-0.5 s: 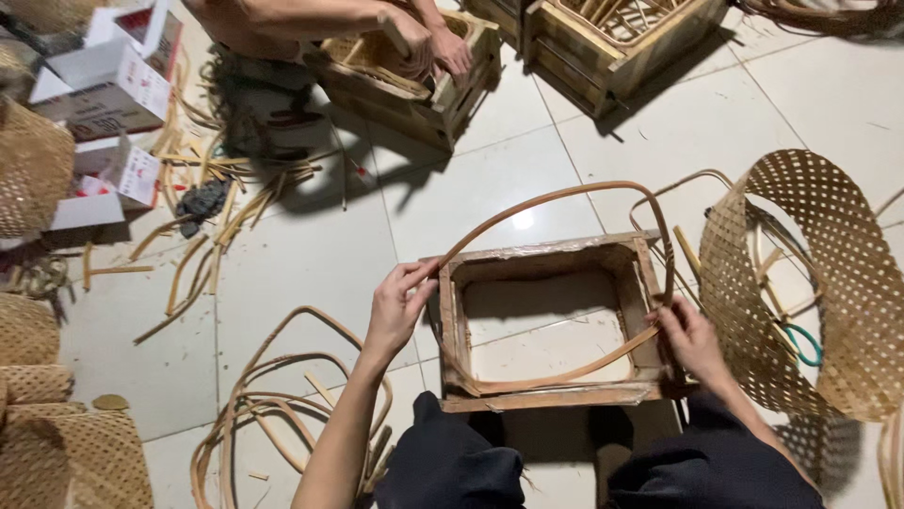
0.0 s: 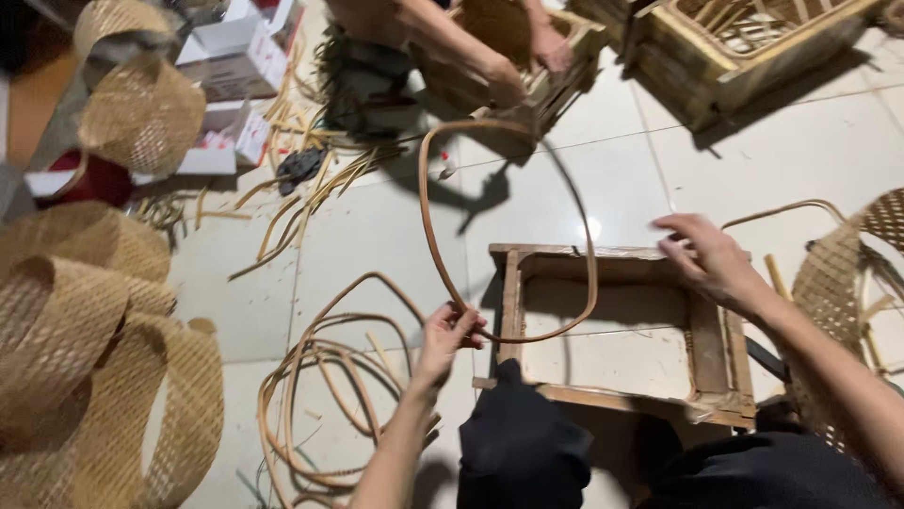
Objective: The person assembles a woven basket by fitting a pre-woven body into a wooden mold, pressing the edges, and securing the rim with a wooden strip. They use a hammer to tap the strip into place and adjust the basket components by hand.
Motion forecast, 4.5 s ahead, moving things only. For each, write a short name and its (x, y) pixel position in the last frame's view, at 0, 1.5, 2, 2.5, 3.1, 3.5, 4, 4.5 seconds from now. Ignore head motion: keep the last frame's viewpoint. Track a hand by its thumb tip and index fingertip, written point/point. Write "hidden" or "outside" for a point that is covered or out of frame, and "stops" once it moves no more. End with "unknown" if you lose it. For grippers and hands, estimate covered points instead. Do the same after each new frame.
large bent rattan hoop: (508, 230) (608, 256) (631, 311) (622, 291) (623, 286) (619, 291) (620, 289) (614, 283)
left hand: (472, 313)/(475, 311) (480, 224)/(502, 228) (535, 367)/(531, 362) (537, 399)/(530, 360) (531, 398)/(532, 357) (532, 395)/(527, 361) stops
right hand: (665, 249)/(662, 228) (680, 363)/(642, 338) (652, 411)/(618, 397) (639, 386)/(620, 371) (652, 380)/(619, 371) (626, 391)/(610, 375) (627, 385)/(619, 375) (630, 383)/(619, 367)

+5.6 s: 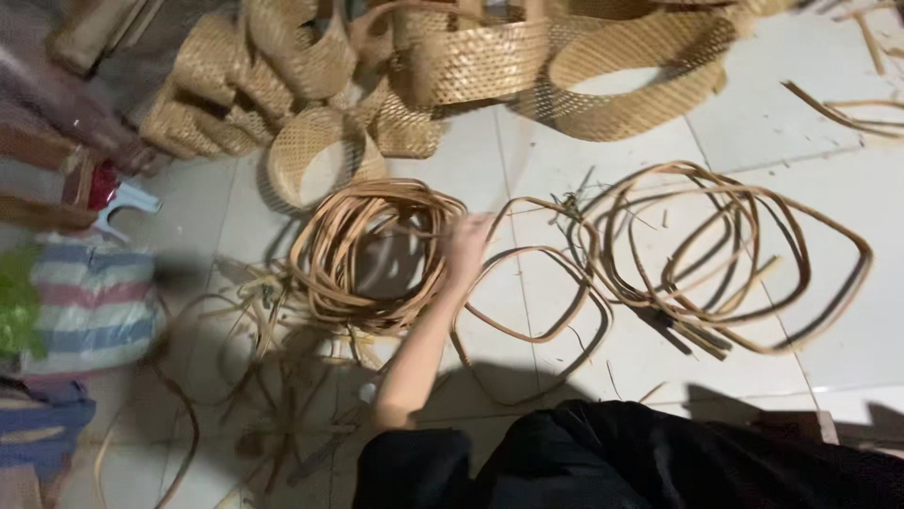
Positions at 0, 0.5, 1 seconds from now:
rounded rattan hoop: (371, 250) (355, 260) (349, 253)
left hand: (477, 222)/(478, 221) (415, 264)/(413, 272) (406, 265)/(406, 268)

